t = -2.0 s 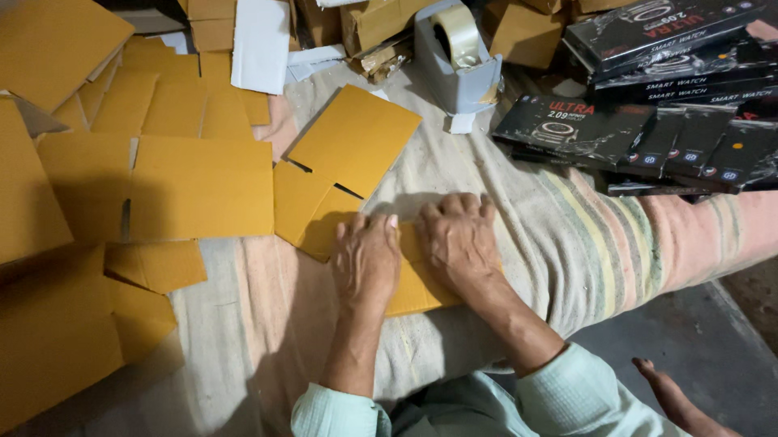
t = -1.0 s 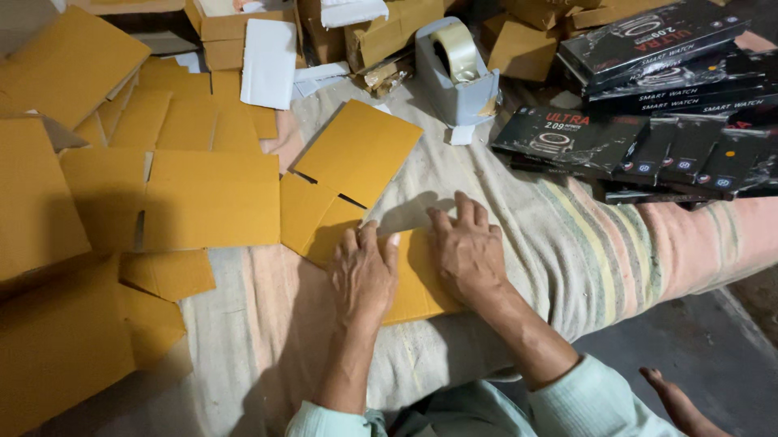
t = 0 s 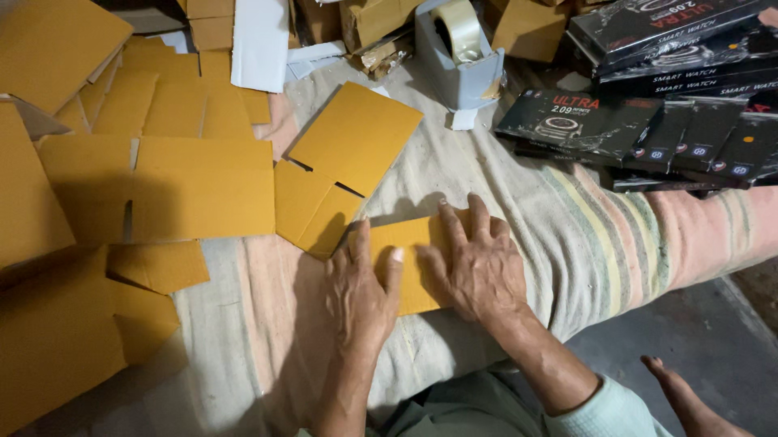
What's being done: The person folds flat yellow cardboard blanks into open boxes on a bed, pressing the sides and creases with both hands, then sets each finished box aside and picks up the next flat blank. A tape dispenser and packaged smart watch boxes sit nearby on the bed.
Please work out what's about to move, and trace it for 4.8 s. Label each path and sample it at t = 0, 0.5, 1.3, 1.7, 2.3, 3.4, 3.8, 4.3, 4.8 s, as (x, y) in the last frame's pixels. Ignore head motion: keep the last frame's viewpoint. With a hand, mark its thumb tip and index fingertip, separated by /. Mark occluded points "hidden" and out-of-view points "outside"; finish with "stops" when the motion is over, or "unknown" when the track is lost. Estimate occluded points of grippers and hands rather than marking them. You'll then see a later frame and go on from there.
folded yellow cardboard box: (419, 265) (420, 263) (421, 262) (422, 262) (451, 278) hidden hidden hidden hidden
yellow cardboard box blank: (343, 165) (343, 165) (343, 165) (343, 165) (343, 165) (343, 165) (333, 158) (438, 86) (408, 242)
left hand: (389, 250)/(360, 220) (384, 245)/(362, 219) (380, 249)/(361, 221) (392, 249)/(359, 222) (367, 282)/(357, 239) (378, 273)/(375, 264) (376, 267)/(371, 262) (351, 269)/(341, 254) (316, 255)/(283, 232)
right hand: (433, 247)/(447, 202) (437, 244)/(450, 201) (442, 235)/(451, 206) (442, 238)/(453, 204) (501, 240)/(507, 218) (376, 180)/(386, 182) (342, 158)/(343, 171) (496, 108)/(500, 87) (445, 238)/(457, 201)

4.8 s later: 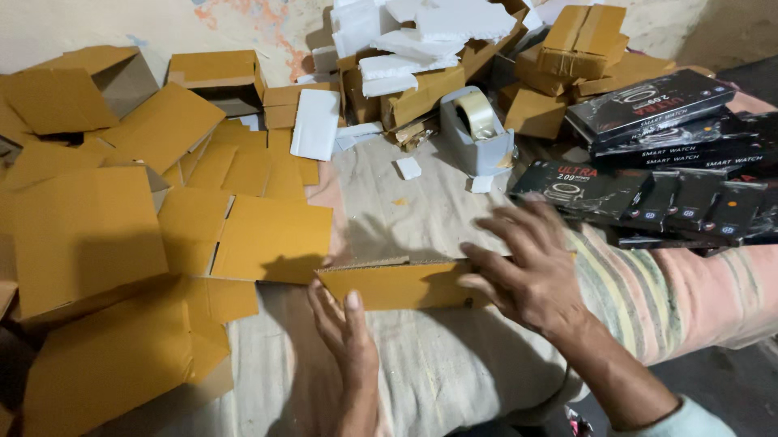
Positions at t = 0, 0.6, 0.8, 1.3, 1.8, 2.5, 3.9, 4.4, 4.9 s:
yellow cardboard box blank: (432, 283) (435, 297) (443, 292) (445, 290) (447, 283) (437, 290) (440, 286) (448, 288) (451, 286)
left hand: (351, 293)/(323, 274) (378, 300)/(357, 279) (393, 318)/(358, 289) (412, 351)/(348, 295) (403, 340)/(383, 293) (392, 316)/(397, 306) (388, 281)/(387, 245) (370, 278)/(371, 263) (452, 263)/(434, 227)
right hand: (464, 281)/(474, 249) (509, 242)/(495, 224) (493, 225)/(473, 228) (584, 257)/(540, 238) (500, 314)/(526, 259) (500, 313)/(481, 304) (470, 249)/(491, 216) (390, 288)/(398, 244) (463, 259)/(471, 219)

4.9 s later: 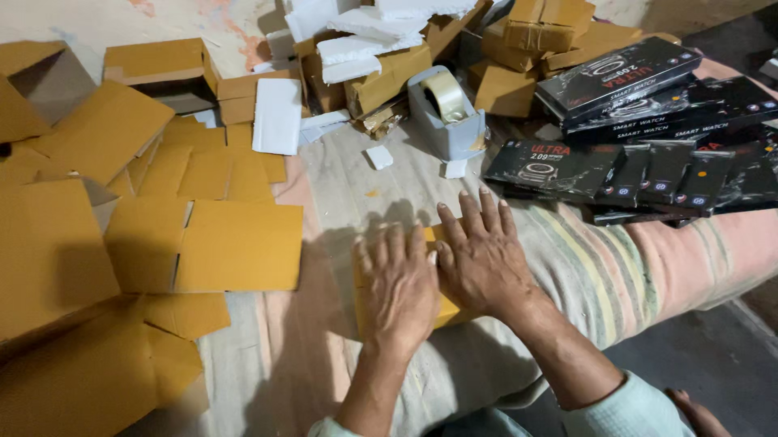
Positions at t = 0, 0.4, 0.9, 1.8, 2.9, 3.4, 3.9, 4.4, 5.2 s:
left hand: (431, 253)/(411, 218) (376, 250)/(364, 243) (414, 241)/(403, 246) (389, 245)/(381, 251) (405, 239)/(386, 249) (401, 238)/(386, 249) (399, 246)/(371, 258) (401, 252)/(379, 227) (376, 257)/(356, 231)
right hand: (442, 249)/(448, 206) (441, 247)/(443, 208) (444, 244)/(446, 208) (444, 240)/(452, 230) (426, 240)/(444, 232) (433, 239)/(445, 229) (425, 246)/(448, 226) (419, 254)/(431, 210) (440, 232)/(453, 195)

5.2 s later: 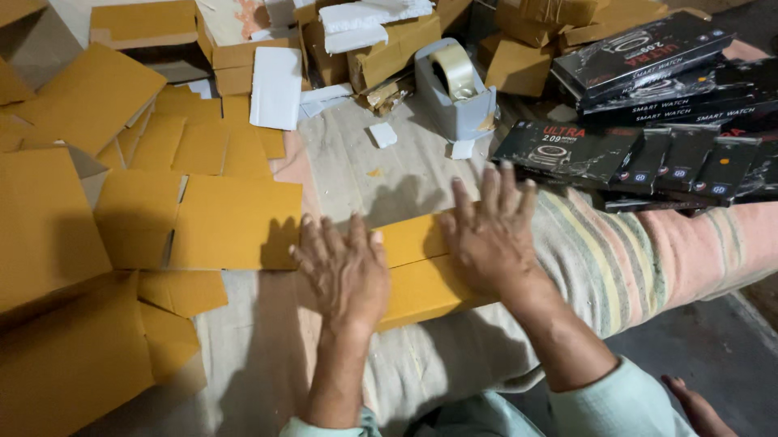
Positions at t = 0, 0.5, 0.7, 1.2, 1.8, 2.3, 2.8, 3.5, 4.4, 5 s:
left hand: (378, 239)/(357, 212) (390, 237)/(369, 212) (404, 234)/(393, 235) (380, 257)/(365, 232) (428, 340)/(403, 237) (425, 324)/(393, 245) (427, 315)/(405, 237) (396, 263)/(366, 228) (388, 245)/(384, 240) (408, 240)/(398, 243)
right hand: (444, 216)/(459, 177) (435, 224)/(447, 191) (408, 236)/(427, 223) (446, 246)/(445, 213) (432, 336)/(434, 220) (456, 289)/(441, 234) (449, 293)/(428, 235) (441, 246)/(462, 197) (402, 246)/(410, 233) (416, 237)/(427, 229)

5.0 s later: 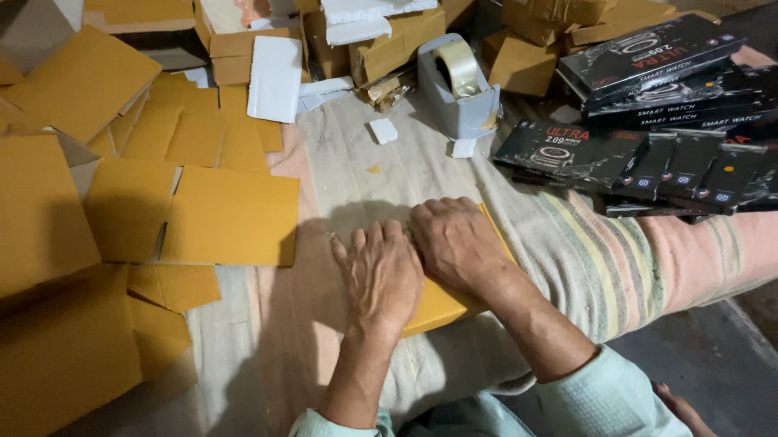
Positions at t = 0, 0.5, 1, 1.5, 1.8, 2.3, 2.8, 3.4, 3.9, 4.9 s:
left hand: (406, 239)/(395, 242) (402, 237)/(396, 239) (393, 235)/(385, 244) (400, 228)/(385, 243) (399, 235)/(389, 243) (397, 225)/(388, 216) (421, 340)/(383, 276) (412, 337)/(382, 284) (409, 328)/(390, 271) (382, 242)/(343, 226)
right hand: (413, 236)/(425, 228) (420, 227)/(439, 224) (420, 235)/(436, 232) (435, 212)/(454, 217) (410, 241)/(423, 233) (439, 332)/(428, 222) (464, 323)/(448, 234) (476, 305)/(460, 258) (447, 310)/(430, 258) (456, 226)/(478, 187)

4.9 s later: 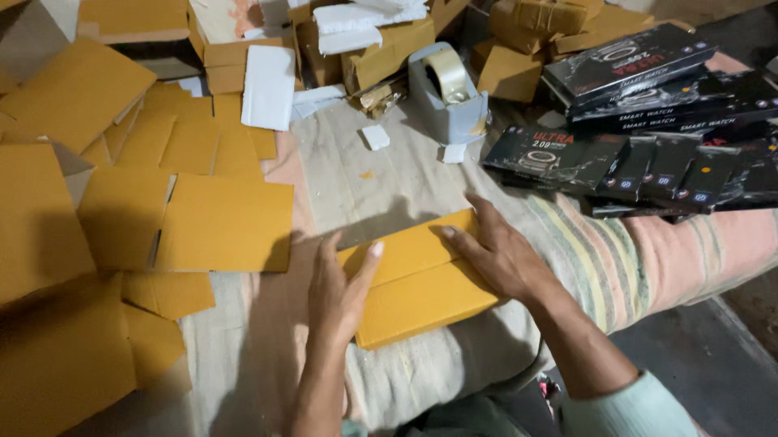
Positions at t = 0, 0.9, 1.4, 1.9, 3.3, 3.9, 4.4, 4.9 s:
yellow cardboard box blank: (421, 279) (416, 282) (411, 284) (410, 290) (413, 289) (419, 288) (414, 289) (409, 291)
left hand: (376, 245)/(337, 230) (386, 355)/(371, 278) (364, 300)/(319, 260) (361, 315)/(350, 274) (375, 253)/(364, 261) (411, 251)/(399, 252) (442, 239)/(432, 238) (381, 260)/(377, 259)
right hand: (448, 229)/(469, 190) (474, 354)/(459, 271) (468, 276)/(491, 217) (445, 281)/(454, 231) (448, 250)/(457, 215) (456, 251)/(458, 220) (453, 250)/(455, 222) (398, 277)/(403, 261)

